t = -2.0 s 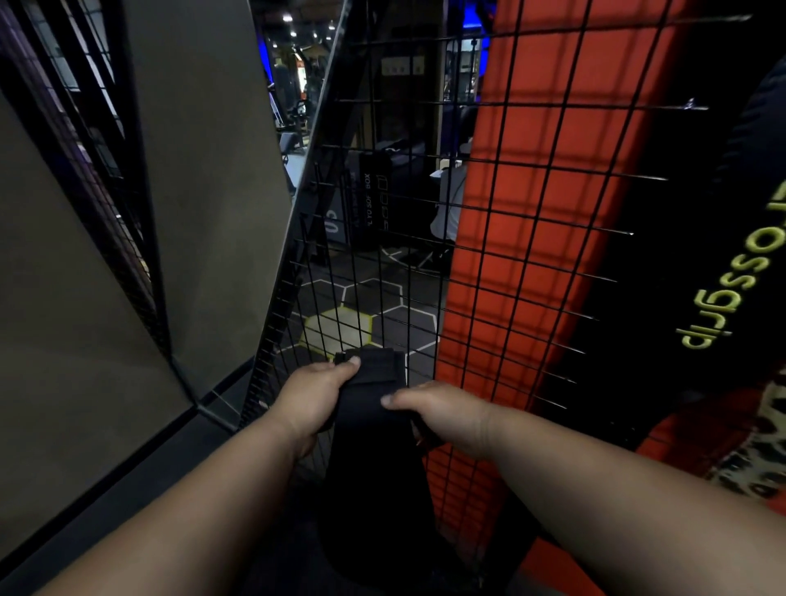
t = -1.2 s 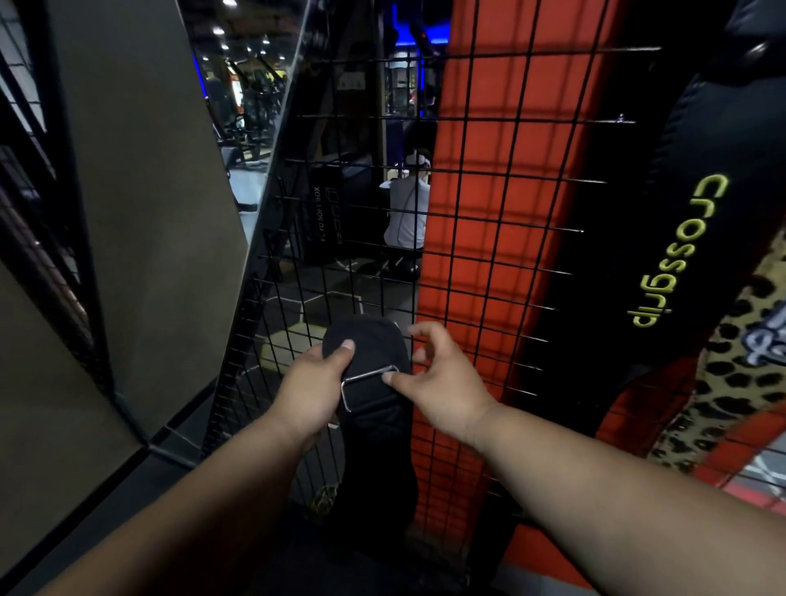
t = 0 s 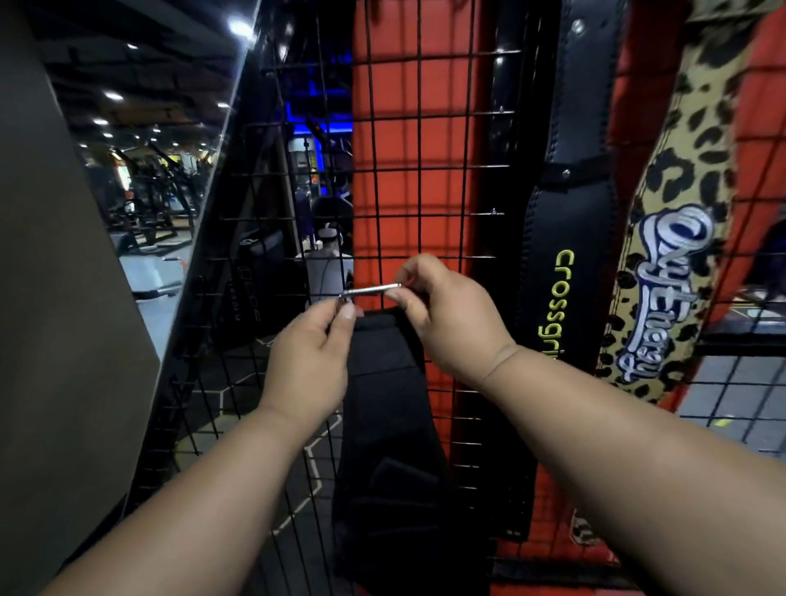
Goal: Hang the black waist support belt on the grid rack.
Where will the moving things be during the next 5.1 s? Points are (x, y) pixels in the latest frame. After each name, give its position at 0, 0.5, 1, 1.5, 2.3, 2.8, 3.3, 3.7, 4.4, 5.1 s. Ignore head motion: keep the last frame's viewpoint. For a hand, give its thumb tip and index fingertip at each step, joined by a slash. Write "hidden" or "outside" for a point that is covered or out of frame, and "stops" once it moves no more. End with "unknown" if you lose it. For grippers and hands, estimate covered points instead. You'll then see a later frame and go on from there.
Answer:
black padded waist support belt: (391, 473) (378, 374) (403, 265) (418, 208) (422, 152) (410, 151) (415, 139) (415, 132) (411, 133) (405, 130)
left hand: (347, 302)/(362, 315) (341, 138)/(352, 172) outside/(365, 41) outside outside outside outside outside outside outside
right hand: (390, 289)/(398, 281) (383, 138)/(410, 184) outside/(423, 24) outside outside outside outside outside outside outside

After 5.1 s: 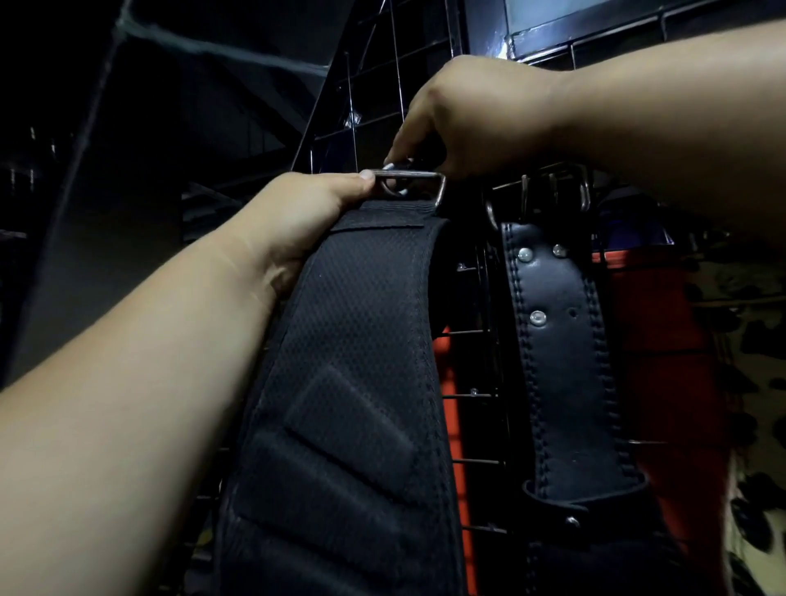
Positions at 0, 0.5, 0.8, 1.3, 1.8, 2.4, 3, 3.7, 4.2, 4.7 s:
black padded waist support belt: (346, 430) (353, 425) (324, 410) (368, 389) (379, 391) (393, 404) (402, 418) (413, 405) (416, 403) (419, 401)
left hand: (373, 181)/(390, 193) (374, 182)/(393, 192) (347, 179)/(364, 191) (343, 171)/(365, 183) (347, 179)/(356, 184) (343, 182)/(351, 196) (342, 178)/(349, 196) (333, 168)/(333, 194) unknown
right hand: (413, 191)/(386, 174) (427, 191)/(410, 170) (418, 180)/(415, 163) (426, 169)/(416, 159) (427, 170)/(418, 160) (422, 174)/(419, 158) (418, 178)/(425, 160) (424, 178)/(434, 156) unknown

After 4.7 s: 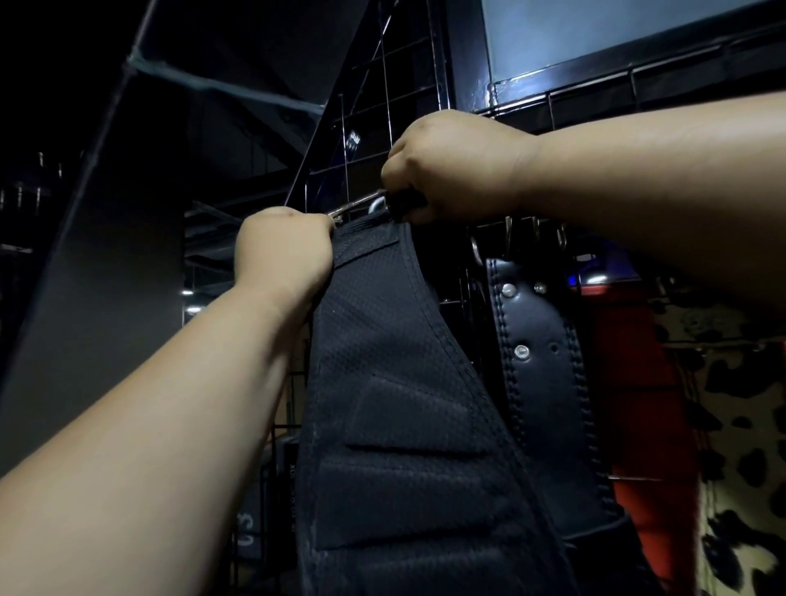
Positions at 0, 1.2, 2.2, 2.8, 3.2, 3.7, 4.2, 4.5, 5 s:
black padded waist support belt: (405, 430) (358, 430) (360, 425) (355, 451) (390, 469) (404, 466) (415, 476) (425, 467) (446, 468)
silver carabiner hook: (379, 204) (380, 204) (382, 203) (390, 211) (414, 220) (411, 223) (410, 229) (405, 211) (413, 206)
left hand: (324, 220)/(327, 234) (318, 212)/(320, 223) (319, 213)/(318, 224) (308, 221)/(308, 238) (345, 230)/(339, 250) (365, 227)/(359, 251) (376, 252)/(377, 284) (373, 225)/(363, 266) (392, 222)/(381, 240)

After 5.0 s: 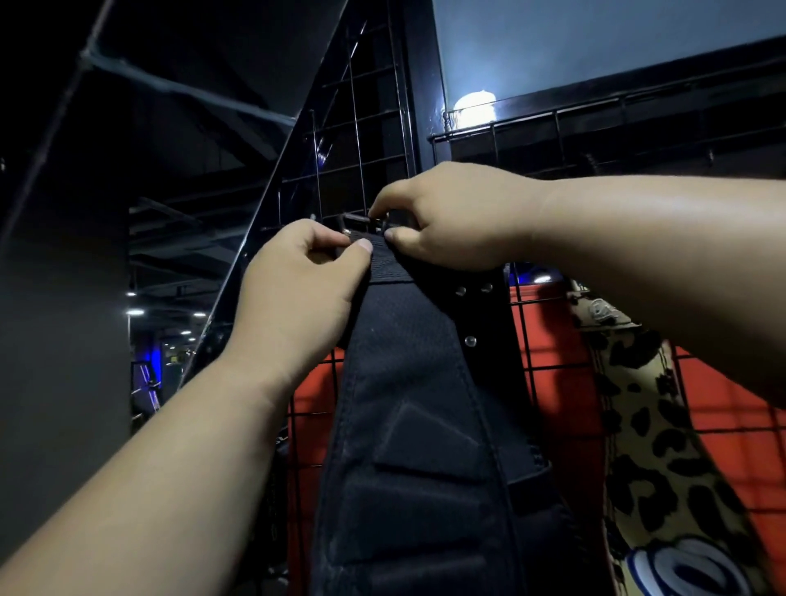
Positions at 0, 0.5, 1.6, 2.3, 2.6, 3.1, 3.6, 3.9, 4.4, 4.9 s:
black padded waist support belt: (411, 436) (405, 451) (384, 458) (392, 468) (384, 467) (380, 464) (375, 454) (371, 456) (385, 449) (367, 434)
left hand: (365, 232)/(355, 246) (357, 235)/(342, 261) (361, 229)/(331, 238) (361, 222)/(330, 206) (365, 208)/(287, 191) (378, 239)/(328, 175) (370, 235)/(300, 209) (384, 223)/(350, 228) (362, 231)/(365, 211) (351, 219)/(369, 236)
right hand: (388, 227)/(371, 212) (399, 269)/(421, 251) (374, 321)/(386, 253) (371, 308)/(386, 240) (366, 311)/(381, 240) (375, 329)/(396, 259) (391, 301)/(401, 236) (387, 306)/(399, 239) (378, 286)/(387, 229) (356, 268)/(365, 219)

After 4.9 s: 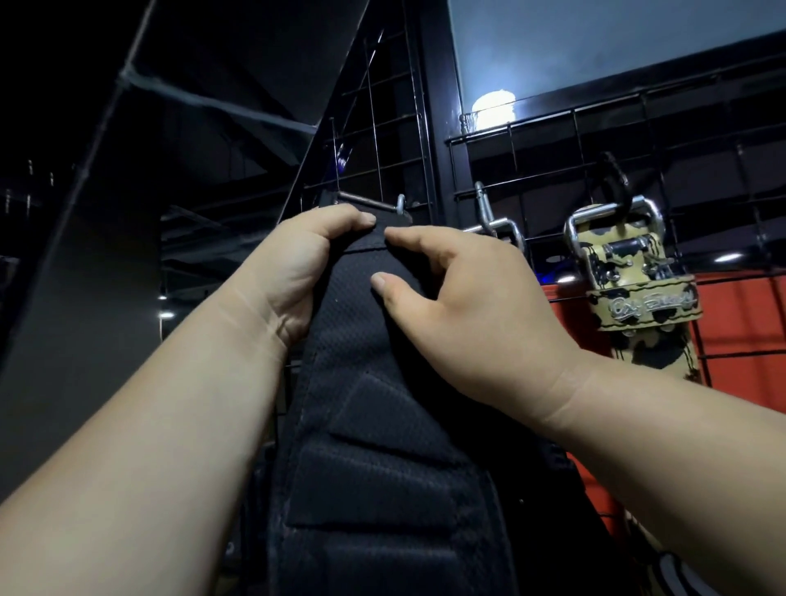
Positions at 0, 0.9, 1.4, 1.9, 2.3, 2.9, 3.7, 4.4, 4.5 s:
black padded waist support belt: (387, 430) (398, 445) (411, 443) (415, 441) (413, 437) (413, 431) (453, 441) (450, 463) (453, 468)
left hand: (371, 222)/(388, 239) (392, 309)/(318, 243) (380, 294)/(310, 219) (401, 277)/(300, 203) (396, 301)/(355, 214) (404, 300)/(371, 206) (363, 262)/(317, 207) (390, 252)/(315, 200) (396, 274)/(327, 210)
right hand: (375, 270)/(384, 222) (403, 239)/(414, 213) (405, 249)/(422, 207) (408, 245)/(421, 207) (419, 255)/(405, 261) (434, 235)/(414, 235) (383, 263)/(390, 220) (408, 318)/(411, 228) (413, 317)/(418, 233)

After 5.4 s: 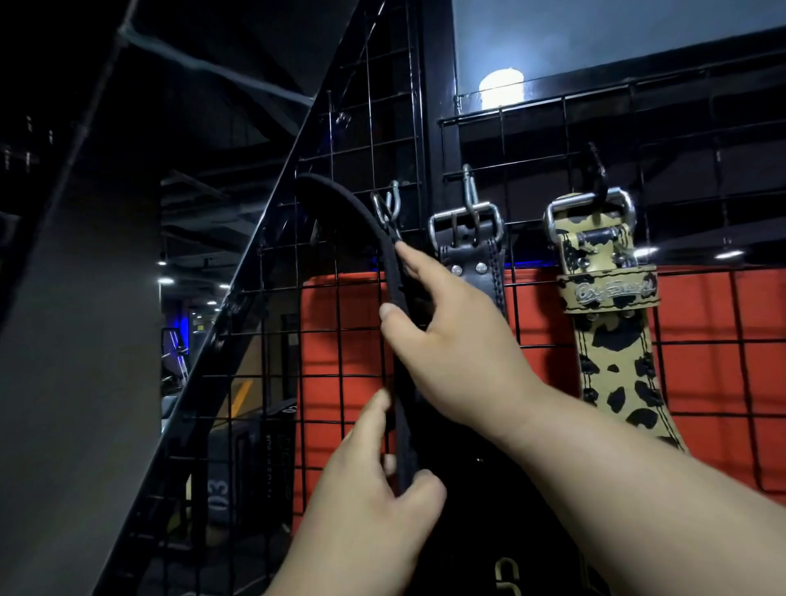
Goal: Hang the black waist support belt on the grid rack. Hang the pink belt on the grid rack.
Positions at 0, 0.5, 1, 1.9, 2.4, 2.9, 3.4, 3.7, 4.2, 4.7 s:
black padded waist support belt: (405, 436) (410, 502) (408, 593) outside hidden hidden hidden hidden hidden hidden
left hand: (437, 470)/(407, 368) (435, 539)/(405, 433) outside/(396, 535) outside unknown
right hand: (387, 302)/(400, 232) (378, 338)/(400, 264) (368, 415)/(384, 332) outside outside unknown

